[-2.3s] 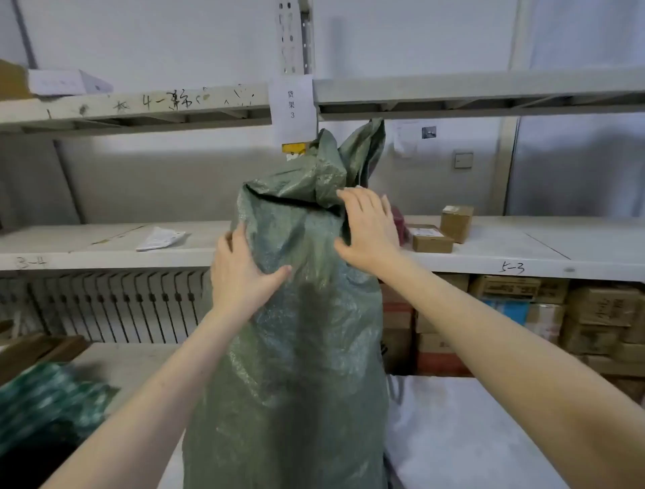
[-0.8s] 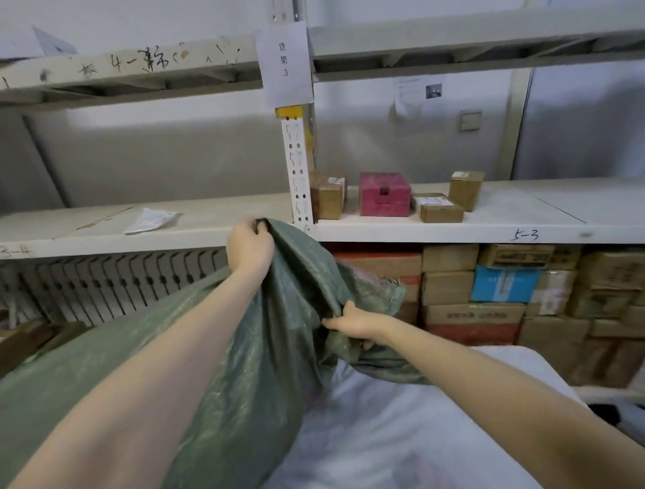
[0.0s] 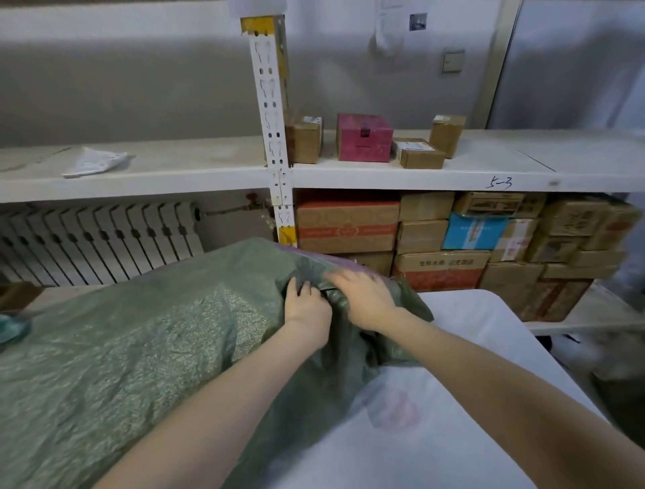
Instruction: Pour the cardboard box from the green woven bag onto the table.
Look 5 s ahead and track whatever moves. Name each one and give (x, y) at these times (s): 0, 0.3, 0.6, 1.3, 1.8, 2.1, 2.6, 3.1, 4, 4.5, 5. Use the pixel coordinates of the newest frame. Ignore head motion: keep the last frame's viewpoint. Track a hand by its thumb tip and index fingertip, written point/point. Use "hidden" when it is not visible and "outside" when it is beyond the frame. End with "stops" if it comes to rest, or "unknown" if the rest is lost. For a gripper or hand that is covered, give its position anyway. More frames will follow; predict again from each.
green woven bag: (192, 353) (188, 376) (227, 388) (199, 384) (215, 345) (231, 308) (297, 254) (313, 248) (329, 254) (328, 210) (329, 210)
left hand: (317, 320)/(318, 292) (298, 295)/(286, 270) (250, 310)/(224, 288) (144, 333)/(126, 312) (151, 249)/(179, 240) (248, 202)/(275, 201) (367, 200)/(383, 212) (416, 233)/(424, 247) (210, 130)/(201, 146) outside outside
right hand: (352, 305)/(329, 271) (347, 319)/(326, 293) (291, 285)/(274, 260) (178, 292)/(188, 288) (256, 293)/(266, 246) (296, 275)/(319, 240) (377, 284)/(360, 257) (389, 124)/(396, 113) (413, 114)/(407, 115) (434, 35)/(421, 37) (439, 30)/(422, 34)

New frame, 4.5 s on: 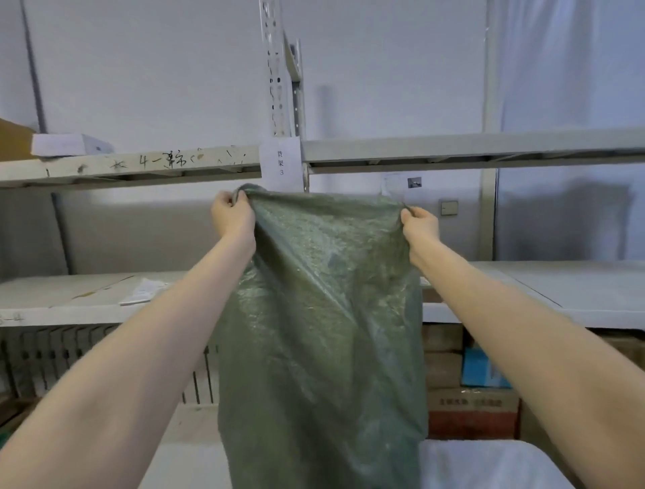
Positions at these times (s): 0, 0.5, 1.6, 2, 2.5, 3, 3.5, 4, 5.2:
green woven bag: (322, 343) (323, 342) (322, 366) (329, 327) (329, 333) (332, 339) (336, 368) (339, 368) (339, 329)
left hand: (240, 194)/(243, 203) (262, 190)/(262, 199) (308, 230)/(313, 233) (286, 171)/(292, 166) (340, 198)/(290, 182) (307, 216)/(298, 215) (316, 234)/(291, 235) (295, 284)/(258, 270) (347, 207)/(297, 186)
right hand: (404, 212)/(396, 211) (406, 208)/(395, 211) (344, 242)/(353, 229) (354, 172)/(352, 153) (343, 181)/(354, 174) (339, 227)/(346, 183) (308, 266)/(313, 248) (320, 228)/(337, 242) (339, 152)/(332, 159)

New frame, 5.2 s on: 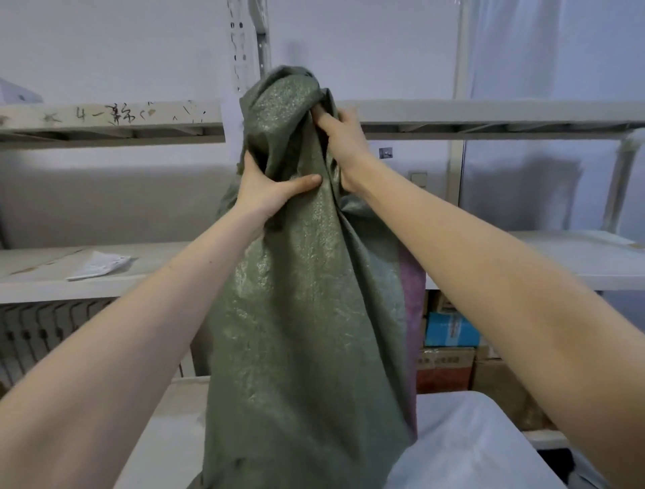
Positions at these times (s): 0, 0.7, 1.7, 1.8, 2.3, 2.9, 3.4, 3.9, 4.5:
green woven bag: (312, 302) (327, 335) (322, 340) (323, 342) (320, 327) (321, 304) (330, 296) (333, 309) (334, 341)
left hand: (320, 173)/(265, 151) (305, 202)/(304, 209) (308, 214)/(283, 225) (301, 210)/(290, 226) (288, 223)/(276, 223) (273, 145)/(270, 142) (271, 139)/(268, 136) (318, 232)/(299, 138) (298, 207)/(296, 210)
right hand: (310, 113)/(303, 121) (319, 239)/(322, 167) (343, 246)/(347, 207) (339, 242)/(353, 204) (341, 205)/(353, 199) (343, 149)/(350, 142) (337, 157)/(347, 148) (356, 202)/(351, 191) (316, 243)/(308, 172)

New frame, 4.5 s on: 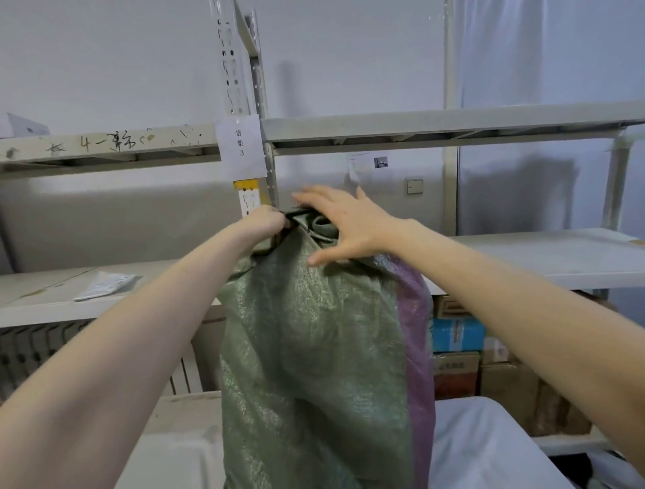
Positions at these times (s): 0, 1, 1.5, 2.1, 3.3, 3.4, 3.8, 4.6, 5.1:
green woven bag: (328, 353) (313, 351) (311, 332) (314, 352) (305, 286) (304, 304) (306, 323) (333, 320) (375, 321)
brown cardboard box with long label: hidden hidden hidden hidden (280, 485) outside outside stops
NALY cardboard box: hidden hidden hidden hidden hidden hidden (235, 470) outside outside
left hand: (288, 223)/(288, 226) (306, 287)/(228, 237) (325, 254)/(243, 194) (299, 232)/(284, 228) (267, 189)/(253, 183) (274, 216)/(264, 207) (292, 264)/(276, 252) (323, 263)/(309, 258) (393, 283)/(373, 267)
right hand: (304, 258)/(295, 191) (298, 190)/(299, 194) (326, 174)/(314, 185) (338, 233)/(328, 194) (327, 186)/(325, 165) (329, 219)/(327, 199) (336, 256)/(340, 233) (370, 268)/(384, 245) (436, 288)/(442, 266)

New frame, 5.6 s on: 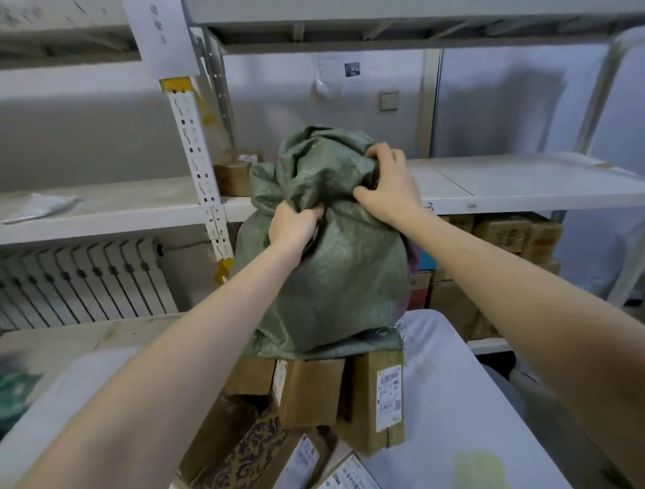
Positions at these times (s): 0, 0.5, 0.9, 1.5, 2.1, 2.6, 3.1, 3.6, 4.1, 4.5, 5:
green woven bag: (328, 247) (369, 253) (369, 263) (376, 266) (400, 258) (403, 272) (420, 286) (410, 276) (380, 265) (337, 235) (313, 276)
NALY cardboard box: (250, 375) (252, 383) (254, 389) stops
left hand: (325, 200)/(306, 200) (392, 227)/(377, 221) (324, 243)/(300, 205) (345, 233)/(341, 224) (338, 225)/(341, 216) (361, 277)/(342, 250) (373, 283)/(358, 271) (397, 238)/(332, 205) (323, 216)/(302, 186) (281, 175)/(264, 142) (242, 247)/(208, 222)
right hand: (355, 190)/(365, 158) (393, 207)/(405, 170) (430, 219)/(397, 194) (408, 258)/(424, 227) (423, 205)/(418, 166) (428, 221)/(400, 203) (430, 264)/(423, 236) (397, 229)/(391, 201) (397, 240)/(425, 209) (377, 235)/(370, 231) (328, 241)/(338, 230)

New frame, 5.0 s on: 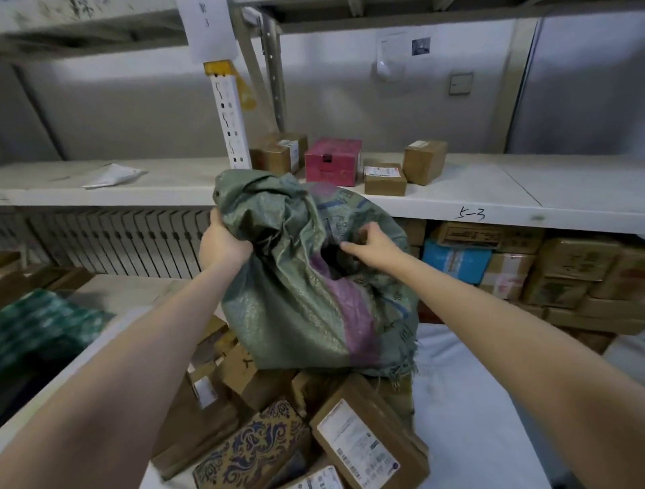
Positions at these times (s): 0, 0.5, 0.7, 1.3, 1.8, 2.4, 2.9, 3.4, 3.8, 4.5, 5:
green woven bag: (317, 277) (305, 299) (317, 310) (304, 297) (308, 230) (309, 269) (314, 276) (289, 211) (298, 297) (324, 300) (320, 299)
left hand: (249, 238)/(221, 210) (252, 266)/(254, 241) (262, 269)/(263, 271) (279, 321)/(237, 249) (266, 202)/(251, 157) (257, 245)/(255, 232) (309, 279)/(252, 208) (277, 198)/(239, 123) (275, 276)/(270, 206) (276, 269)/(297, 214) (268, 248)/(276, 242)
right hand: (339, 244)/(357, 232) (280, 296)/(281, 209) (305, 325)/(283, 241) (319, 252)/(321, 260) (333, 192)/(320, 185) (360, 253)/(386, 220) (354, 252)/(348, 250) (333, 188)/(322, 179) (346, 272)/(351, 270) (352, 288)/(370, 230) (316, 302)/(330, 196)

